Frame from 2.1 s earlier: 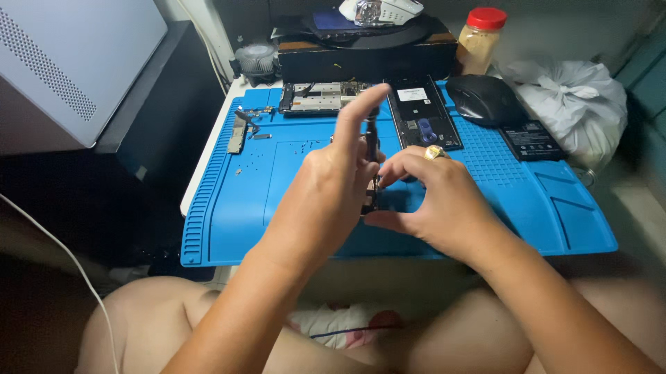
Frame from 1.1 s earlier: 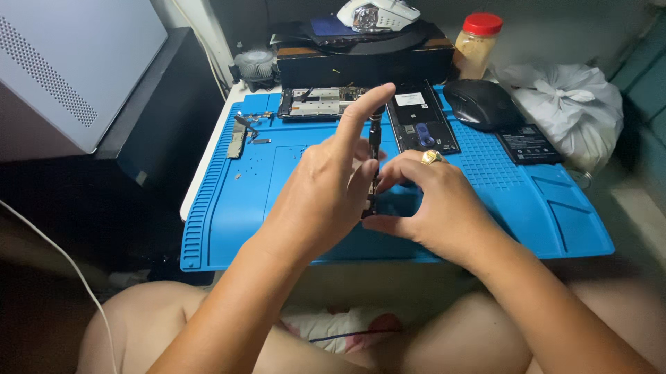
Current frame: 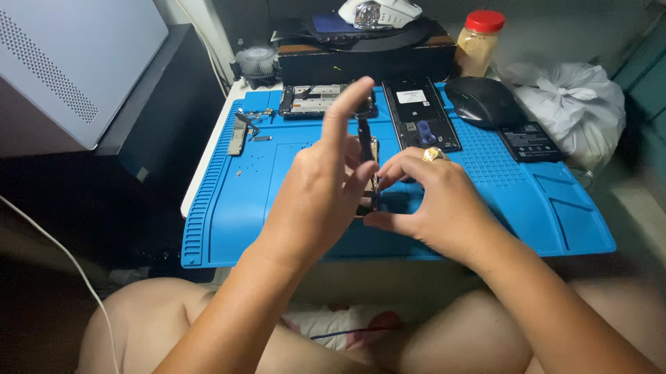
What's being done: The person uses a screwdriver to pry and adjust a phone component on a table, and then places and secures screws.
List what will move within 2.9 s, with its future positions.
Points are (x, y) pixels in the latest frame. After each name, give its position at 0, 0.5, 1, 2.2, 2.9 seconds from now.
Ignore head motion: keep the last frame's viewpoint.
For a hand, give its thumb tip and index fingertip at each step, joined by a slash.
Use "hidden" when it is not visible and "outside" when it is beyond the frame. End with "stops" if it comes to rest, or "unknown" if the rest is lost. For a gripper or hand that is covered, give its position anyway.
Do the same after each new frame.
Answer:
black precision screwdriver: (365, 143) (212, 106) (210, 105) (310, 163) (318, 162)
left hand: (365, 170)/(362, 84) (232, 119)/(217, 107) (229, 113)/(209, 100) (326, 177)/(286, 117) (330, 176)/(299, 112)

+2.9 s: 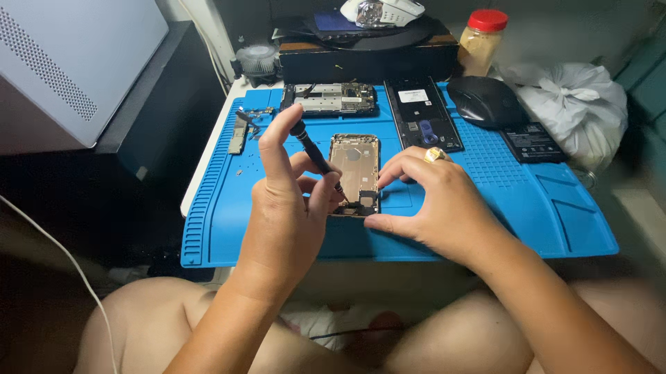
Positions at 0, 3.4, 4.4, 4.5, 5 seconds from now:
black precision screwdriver: (319, 162) (341, 157) (288, 146) (256, 137) (218, 108)
left hand: (332, 177)/(301, 112) (347, 186)/(346, 111) (315, 165)/(254, 94) (286, 151)/(218, 90) (239, 118)/(224, 101)
right hand: (368, 221)/(381, 190) outside (361, 229)/(369, 196) (361, 230)/(368, 196) (361, 209)/(373, 189)

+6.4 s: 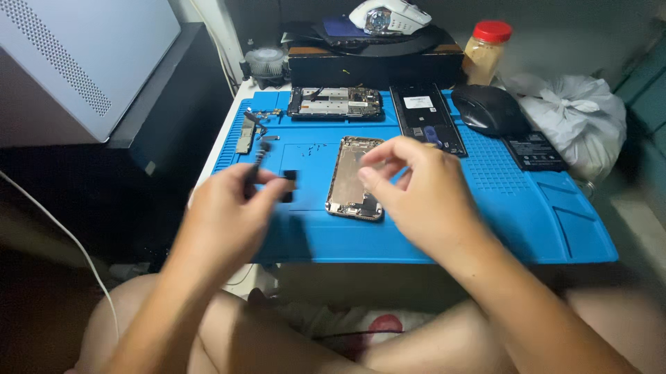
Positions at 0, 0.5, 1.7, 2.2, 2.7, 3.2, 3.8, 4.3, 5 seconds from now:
black precision screwdriver: (253, 173) (219, 174) (318, 177) (255, 104) (261, 91) (266, 81) (265, 81) (207, 121) (191, 165)
gold phone back housing: (355, 178) (356, 179) (362, 173) (282, 96) (300, 85) (293, 85) (287, 82) (234, 111) (221, 150)
small black speaker module: (288, 186) (251, 194) (244, 194) stops
black phone chassis with exposed board: (335, 103) (335, 103) (335, 103) (335, 103) (335, 103) (335, 103) (335, 103) (335, 103) (321, 104)
left hand: (281, 184)/(286, 193) (239, 185)/(229, 181) (333, 178)/(332, 192) (277, 125)/(282, 135) (291, 96)/(301, 88) (289, 92)/(298, 87) (282, 102)/(284, 89) (230, 123)/(258, 141) (217, 158)/(232, 176)
right hand: (364, 173)/(362, 170) (382, 167)/(393, 183) (386, 168)/(390, 184) (400, 156)/(406, 151) (458, 206)/(454, 206) (448, 204)/(444, 207) (444, 200)/(440, 205) (354, 125)/(352, 114) (342, 120)/(335, 113)

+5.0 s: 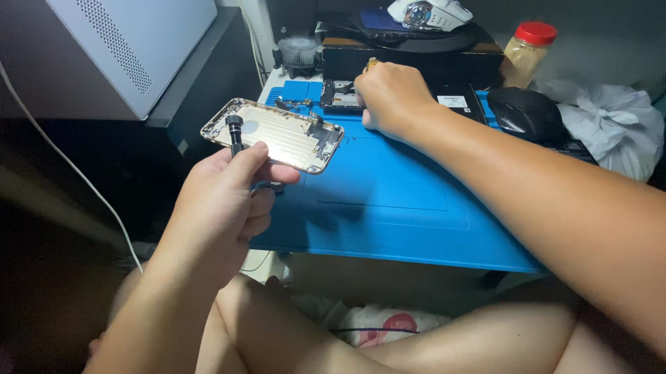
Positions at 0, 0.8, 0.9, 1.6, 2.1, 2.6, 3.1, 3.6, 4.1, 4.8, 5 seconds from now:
black precision screwdriver: (237, 149) hidden hidden hidden (258, 72) (317, 85) (336, 69) (266, 31) (342, 89) (363, 174) (321, 161)
gold phone back housing: (273, 135) (309, 79) (312, 79) (319, 82) (322, 84) (322, 96) (333, 67) (302, 15) (366, 70) (393, 157) (404, 170)
black phone chassis with exposed board: (356, 98) (411, 124) (415, 152) (414, 182) (419, 180) (409, 159) (406, 67) (368, 86) (367, 100) (396, 94) (396, 94)
left hand: (262, 144)/(275, 163) (305, 89)/(308, 85) (307, 94)/(313, 85) (309, 89)/(318, 83) (288, 78)/(285, 80) (315, 105)/(313, 91) (329, 85)/(325, 70) (291, 47)/(286, 40) (349, 103)/(332, 93) (378, 183)/(370, 173) (339, 158)/(355, 176)
right hand: (375, 115)/(368, 108) (434, 144)/(429, 137) (435, 169)/(429, 160) (409, 210)/(419, 196) (413, 207)/(421, 201) (427, 170)/(419, 164) (422, 73)/(423, 66) (390, 90)/(385, 84) (375, 113)/(378, 106) (421, 153)/(404, 132) (435, 161)/(410, 140)

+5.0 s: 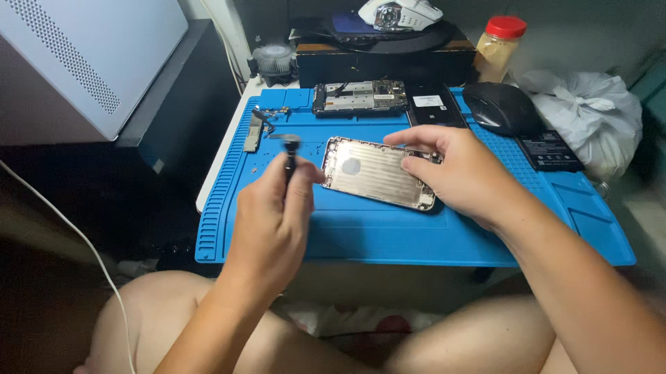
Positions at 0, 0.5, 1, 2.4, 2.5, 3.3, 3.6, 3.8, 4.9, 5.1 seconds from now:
black precision screwdriver: (289, 171) (271, 163) (286, 154) (315, 111) (315, 109) (329, 128) (339, 131) (340, 131) (346, 129) (347, 127)
gold phone back housing: (379, 173) (378, 165) (377, 159) stops
left hand: (306, 168)/(325, 184) (288, 163)/(295, 152) (308, 161)/(301, 132) (327, 109)/(289, 68) (322, 105)/(288, 66) (336, 123)/(308, 92) (347, 130)/(324, 96) (348, 130)/(326, 98) (352, 128)/(335, 91) (353, 127)/(340, 91)
right hand: (408, 163)/(383, 143) (396, 169)/(386, 133) (394, 156)/(388, 132) stops

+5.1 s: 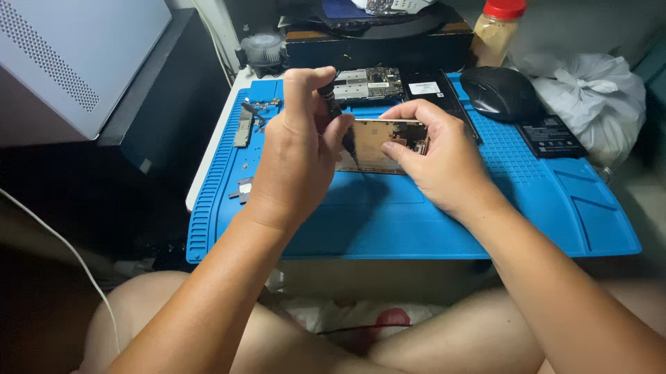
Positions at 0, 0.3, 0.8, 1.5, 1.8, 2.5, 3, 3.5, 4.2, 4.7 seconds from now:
black precision screwdriver: (337, 118) (335, 119) (294, 139) (331, 158) (362, 150) (360, 147) (360, 149) (359, 149) (358, 152) (355, 155)
gold phone back housing: (373, 146) (372, 146) (416, 143) (418, 189) stops
left hand: (343, 118)/(328, 80) (340, 119)/(327, 78) (271, 137)/(264, 162) (326, 164)/(328, 164) (357, 156)/(349, 155) (354, 155)/(346, 152) (356, 154)/(346, 151) (353, 149)/(343, 150) (357, 161)/(351, 152) (357, 164)/(352, 144)
right hand: (384, 146)/(382, 122) (388, 147)/(382, 121) (423, 102)/(422, 100) (406, 130)/(350, 128) (405, 132)/(355, 122) (404, 134)/(354, 121) (404, 134)/(354, 121) (403, 134)/(352, 124) stops

